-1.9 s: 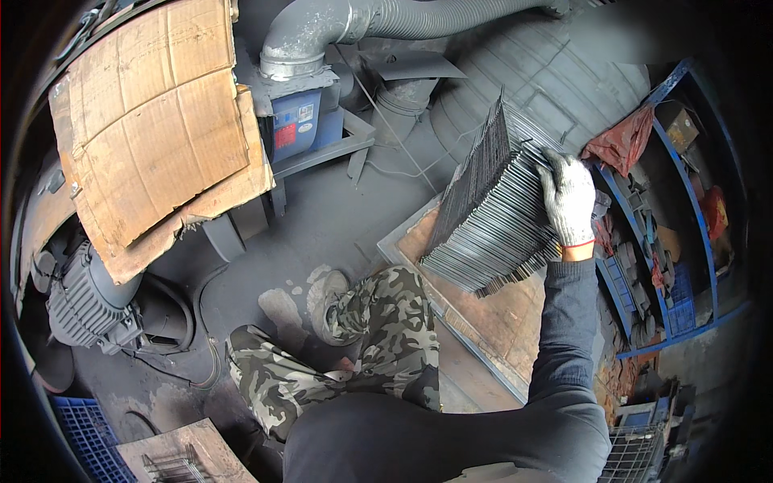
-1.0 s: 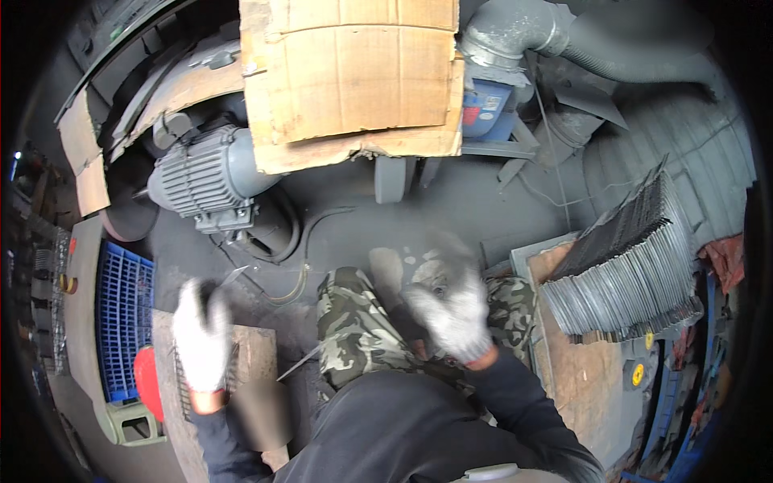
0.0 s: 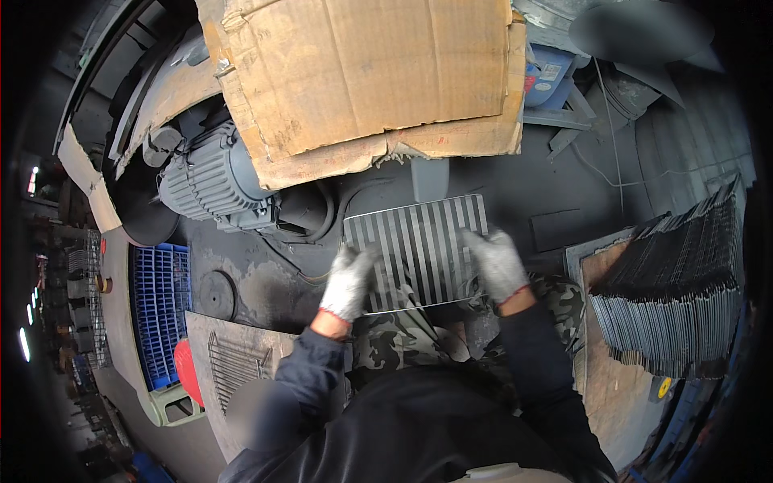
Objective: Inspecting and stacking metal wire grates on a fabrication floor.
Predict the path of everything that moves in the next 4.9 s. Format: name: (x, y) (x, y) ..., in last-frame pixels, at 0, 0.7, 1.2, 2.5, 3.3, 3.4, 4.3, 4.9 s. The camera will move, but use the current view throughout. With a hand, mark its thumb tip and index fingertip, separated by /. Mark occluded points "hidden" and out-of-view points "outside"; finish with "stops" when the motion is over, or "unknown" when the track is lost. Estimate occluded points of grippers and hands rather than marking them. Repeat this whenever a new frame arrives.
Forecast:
metal wire grate: (418, 255) (402, 258) (394, 257) (387, 247) (409, 254) (403, 254) (425, 250) (398, 257)
left hand: (375, 246)/(373, 243) (363, 247)/(361, 240) (352, 248)/(353, 248) (340, 244)/(349, 242) (322, 304)/(277, 278) (338, 294)/(329, 274) (387, 245)/(384, 239) (357, 244)/(355, 243)
right hand: (466, 234)/(463, 239) (453, 241)/(450, 233) (439, 232)/(439, 238) (445, 227)/(434, 228) (458, 305)/(461, 275) (459, 307)/(466, 273) (465, 222)/(465, 228) (438, 225)/(443, 228)

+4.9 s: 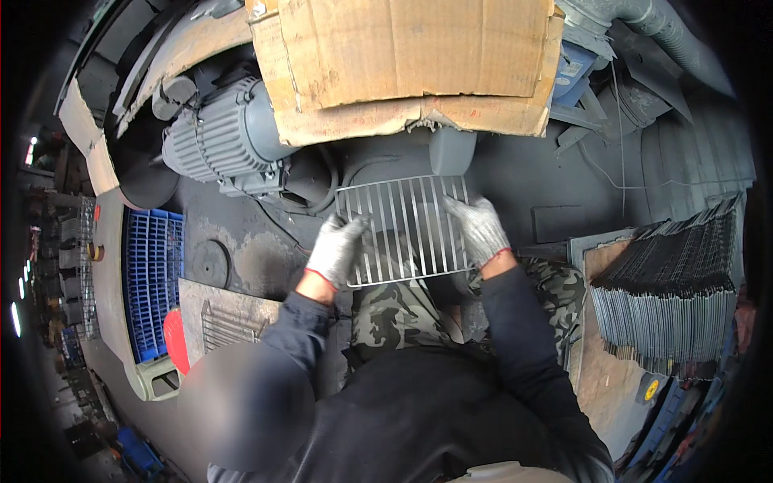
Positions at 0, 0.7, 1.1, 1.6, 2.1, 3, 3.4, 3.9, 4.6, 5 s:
metal wire grate: (405, 231) (401, 219) (456, 215) (375, 265) (405, 286) (392, 284) (392, 281) (384, 268) (411, 270) (426, 249)
left hand: (364, 215)/(361, 214) (350, 206)/(361, 203) (406, 204)/(412, 205) (319, 268)/(322, 260) (354, 282)/(353, 266) (325, 269)/(321, 257) (327, 267)/(324, 254) (319, 258)/(315, 250) (348, 273)/(339, 260) (377, 242)/(368, 235)
right hand: (447, 201)/(451, 206) (462, 200)/(450, 204) (513, 204)/(503, 200) (430, 241)/(417, 237) (466, 271)/(461, 248) (473, 281)/(458, 262) (500, 271)/(478, 262) (537, 249)/(498, 238) (474, 268)/(475, 247) (480, 244)/(480, 233)

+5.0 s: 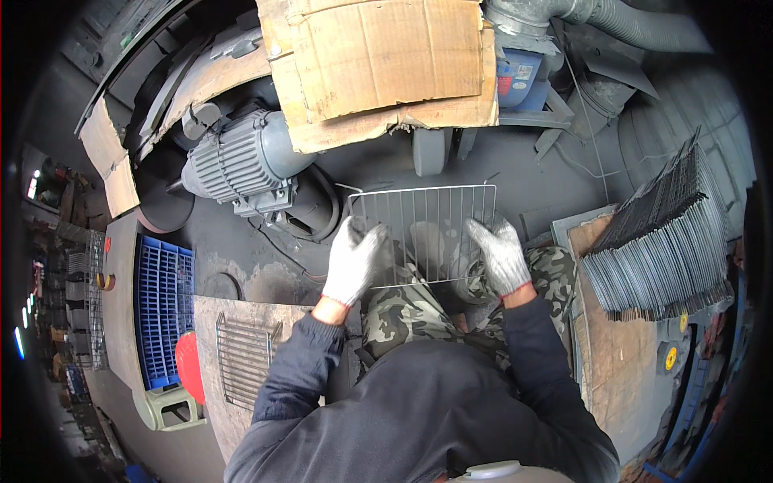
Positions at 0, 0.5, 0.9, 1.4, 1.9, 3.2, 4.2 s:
metal wire grate: (423, 235) (445, 209) (419, 194) (418, 192) (478, 223) (500, 260) (505, 254)
left hand: (381, 232)/(372, 228) (394, 201)/(405, 202) (357, 179)/(371, 182) (357, 180)/(375, 184) (412, 200)/(438, 211) (439, 267)/(457, 271) (451, 273)/(457, 252)
right hand: (469, 226)/(468, 217) (498, 199)/(484, 194) (469, 180)/(461, 185) (471, 179)/(463, 184) (546, 208)/(529, 200) (559, 267)/(548, 254) (525, 248)/(535, 227)

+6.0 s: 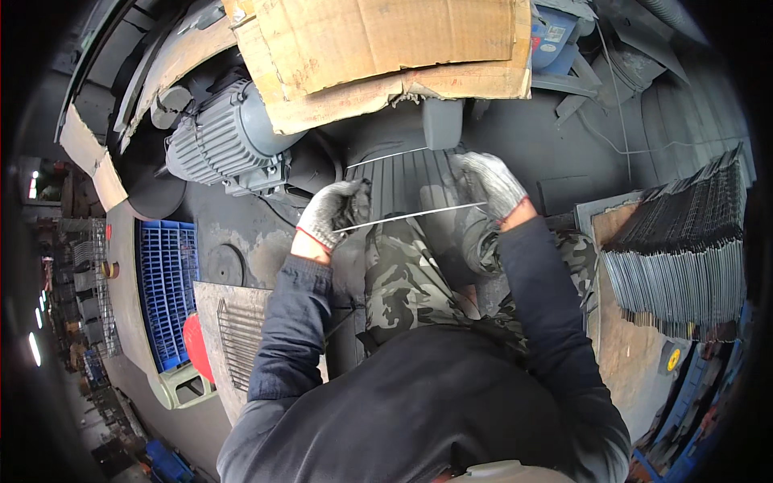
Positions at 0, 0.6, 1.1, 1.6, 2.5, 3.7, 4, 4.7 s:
metal wire grate: (408, 186) (544, 225) (460, 191) (443, 190) hidden (735, 236) hidden hidden
metal wire grate: (242, 347) (242, 347) (242, 347) (242, 347) (242, 347) (242, 330) (248, 337) (238, 329)
left hand: (358, 181)/(365, 182) (470, 207)/(496, 205) (396, 188)/(410, 191) (391, 193)/(401, 186) (338, 277)/(339, 253) (206, 332)/(204, 330) (178, 332)/(173, 326) (190, 323)/(188, 322)
right hand: (467, 168)/(460, 164) (635, 208)/(619, 190) (525, 169)/(511, 157) (515, 173)/(502, 171) unknown

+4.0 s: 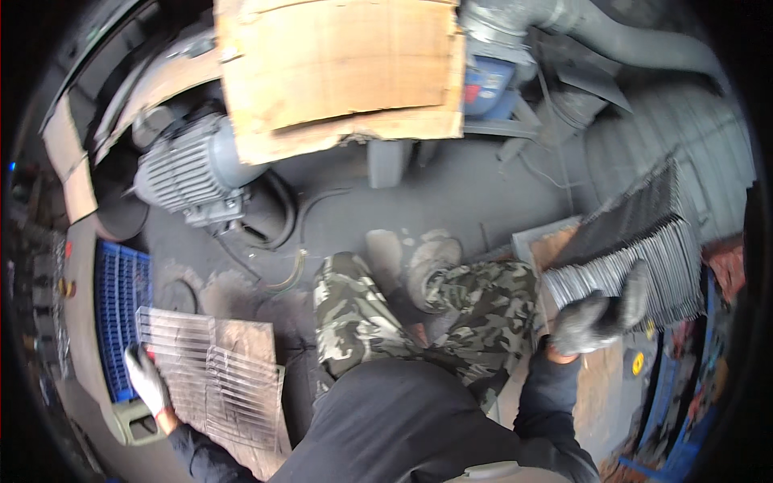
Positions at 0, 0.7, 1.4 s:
metal wire grate: (208, 368) (197, 359) (146, 397)
metal wire grate: (244, 405) (244, 405) (217, 418)
left hand: (140, 354)/(136, 348) (152, 346)/(151, 345) (112, 402)/(109, 403)
right hand: (605, 289)/(638, 272) (320, 329)/(324, 319) (247, 371)/(251, 370)

